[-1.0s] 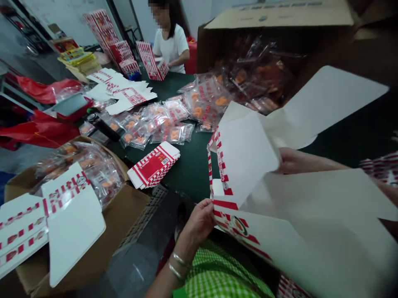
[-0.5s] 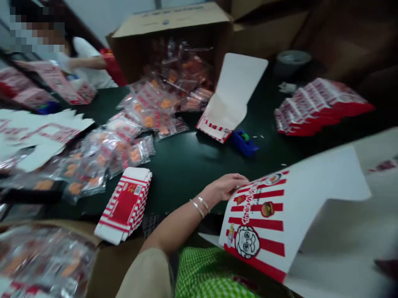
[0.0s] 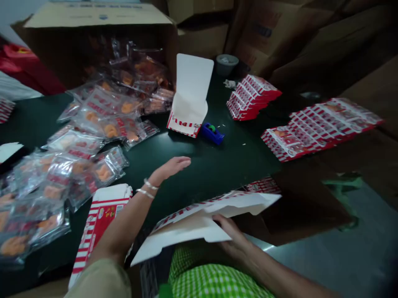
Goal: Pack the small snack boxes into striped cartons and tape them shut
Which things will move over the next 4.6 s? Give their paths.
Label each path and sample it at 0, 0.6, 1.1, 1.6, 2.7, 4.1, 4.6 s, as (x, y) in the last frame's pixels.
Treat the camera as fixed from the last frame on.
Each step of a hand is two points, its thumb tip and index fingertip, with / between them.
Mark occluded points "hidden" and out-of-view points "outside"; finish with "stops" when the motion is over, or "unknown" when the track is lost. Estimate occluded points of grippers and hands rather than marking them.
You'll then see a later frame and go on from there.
red-and-white striped carton: (202, 222) (203, 204) (211, 204) (198, 200) (217, 189) (218, 175) (213, 175)
left hand: (192, 168)/(193, 164) (175, 197)/(172, 207) (185, 183)/(184, 181) (193, 238)/(196, 232) (213, 187)/(213, 191) (204, 197)/(194, 178) (229, 195)/(219, 173)
right hand: (210, 214)/(210, 215) (260, 187)/(254, 189) (224, 177)/(217, 175) (212, 164)/(224, 168) (261, 163)/(251, 155) (227, 181)/(220, 168) (237, 149)/(231, 150)

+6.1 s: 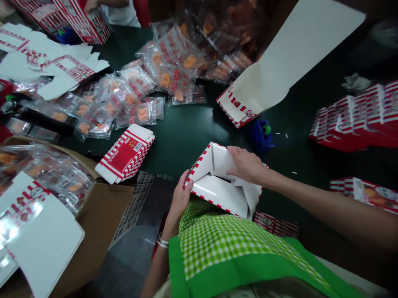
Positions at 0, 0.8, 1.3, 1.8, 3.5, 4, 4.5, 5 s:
red-and-white striped carton: (224, 182) (224, 177) (222, 177) (222, 177) (215, 156) (213, 133) (219, 142) (219, 142)
right hand: (227, 171)/(225, 150) (230, 166)/(231, 145) (237, 184)/(232, 152) (240, 169)/(239, 152) (214, 176)/(210, 175) (194, 176)/(194, 173) (327, 248)/(311, 239) outside

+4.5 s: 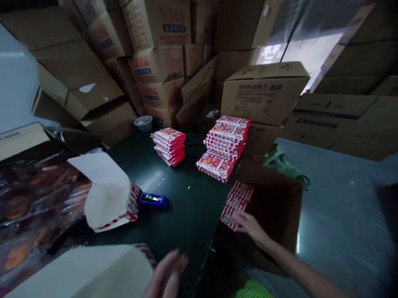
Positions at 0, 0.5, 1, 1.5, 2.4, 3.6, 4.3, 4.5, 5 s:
stack of small snack boxes: (225, 135) (225, 135) (230, 135) (221, 181) (221, 168) (221, 173) (212, 201) (211, 201) (207, 206)
right hand: (232, 217)/(229, 220) (251, 151)/(249, 153) (239, 136)/(239, 140) (231, 183)/(230, 183) (232, 168)/(232, 169) (234, 172)/(236, 171) (230, 205)/(237, 205) (219, 187)/(219, 186) (207, 199)/(206, 196)

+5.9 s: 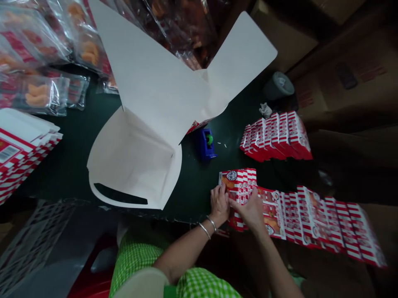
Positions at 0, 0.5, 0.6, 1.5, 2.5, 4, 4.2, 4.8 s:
red-and-white striped carton: (136, 157) (136, 157) (136, 157) (136, 157) (142, 168) (136, 176) stops
stack of small snack boxes: (238, 197) (247, 212) (245, 214) (240, 269) (142, 156) (195, 184) stops
left hand: (227, 195)/(226, 184) (232, 203)/(225, 181) (232, 205)/(222, 180) unknown
right hand: (231, 197)/(252, 185) (262, 219)/(263, 191) (264, 221)/(261, 191) (269, 287)/(237, 224) (151, 166)/(157, 119) unknown

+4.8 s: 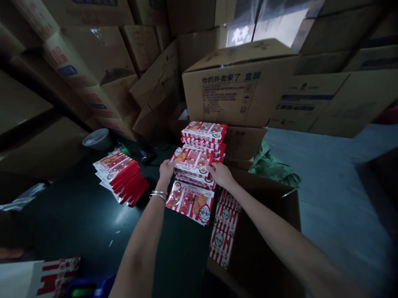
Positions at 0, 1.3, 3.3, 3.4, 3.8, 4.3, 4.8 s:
stack of small snack boxes: (193, 161) (187, 231) (174, 244) (174, 240) (170, 240) (176, 212) (170, 231)
right hand: (209, 164)/(209, 168) (220, 219)/(217, 221) (164, 250)/(168, 215) unknown

